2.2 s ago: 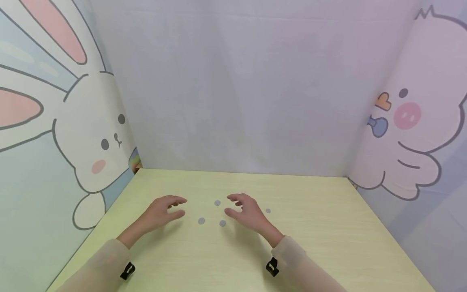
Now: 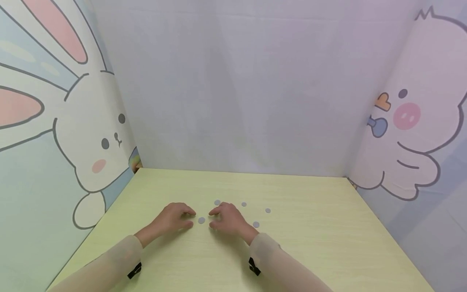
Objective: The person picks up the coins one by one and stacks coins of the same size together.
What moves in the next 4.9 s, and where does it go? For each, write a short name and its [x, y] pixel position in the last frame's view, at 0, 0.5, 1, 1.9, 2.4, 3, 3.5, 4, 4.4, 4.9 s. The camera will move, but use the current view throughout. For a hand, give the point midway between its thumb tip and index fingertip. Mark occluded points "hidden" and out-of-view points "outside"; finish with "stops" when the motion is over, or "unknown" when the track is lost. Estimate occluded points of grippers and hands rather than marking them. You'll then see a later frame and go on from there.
silver coin: [201, 221] [201, 221] [201, 221] [201, 220] [200, 221] [200, 222] [199, 224] [197, 227] [195, 230] [192, 232]
left hand: [191, 223] [194, 224] [195, 224] [197, 223] [197, 223] [197, 225] [195, 226] [193, 230] [191, 232] [189, 235]
right hand: [208, 223] [205, 224] [202, 224] [202, 224] [202, 224] [201, 225] [200, 227] [198, 230] [196, 233] [193, 236]

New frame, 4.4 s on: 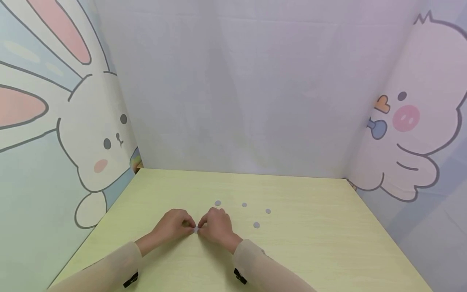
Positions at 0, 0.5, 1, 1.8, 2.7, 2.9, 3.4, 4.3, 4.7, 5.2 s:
right hand: [197, 233] [194, 237] [193, 238] [191, 238] [192, 240] [192, 240] [192, 240] [195, 239] [202, 228] [217, 209]

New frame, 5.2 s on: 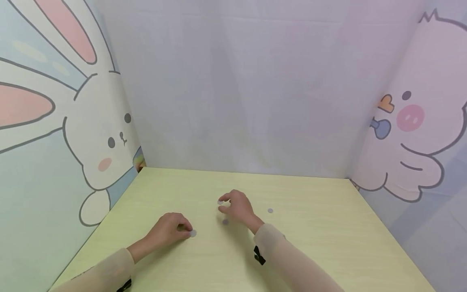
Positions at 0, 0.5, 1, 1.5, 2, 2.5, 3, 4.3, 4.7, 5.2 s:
silver coin: [220, 202] [220, 202] [220, 202] [220, 202] [220, 202] [219, 203] [219, 203] [219, 203] [219, 206] [214, 212]

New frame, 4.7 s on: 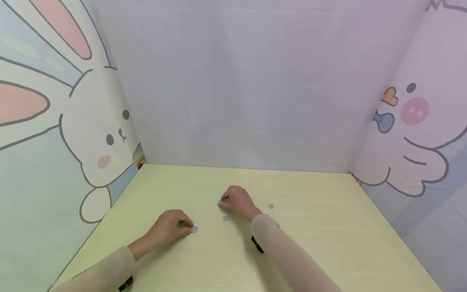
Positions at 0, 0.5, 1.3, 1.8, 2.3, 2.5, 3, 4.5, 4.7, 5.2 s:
silver coin: [220, 203] [214, 209] [203, 222] [198, 227] [196, 228] stops
right hand: [219, 205] [214, 211] [203, 225] [199, 230] [196, 232] stops

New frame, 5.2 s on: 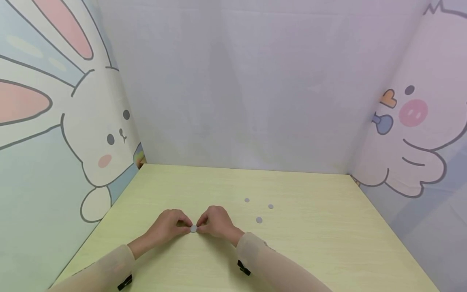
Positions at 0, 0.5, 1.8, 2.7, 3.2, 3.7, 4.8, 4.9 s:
right hand: [195, 233] [195, 233] [195, 233] [195, 233] [195, 233] [195, 233] [209, 216] [213, 213]

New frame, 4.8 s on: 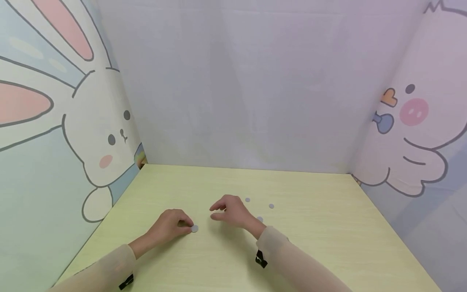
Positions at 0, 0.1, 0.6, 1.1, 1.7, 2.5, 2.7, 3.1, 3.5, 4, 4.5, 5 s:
silver coin: hidden hidden [227, 218] [227, 218] [227, 218] [226, 219] [226, 220] [229, 224] [232, 227] [234, 229] [236, 232] [238, 233]
right hand: [209, 216] [214, 213] [227, 211] [228, 217] [228, 221] [226, 222] [226, 223] [228, 228] [231, 231] [234, 234] [236, 236] [239, 238]

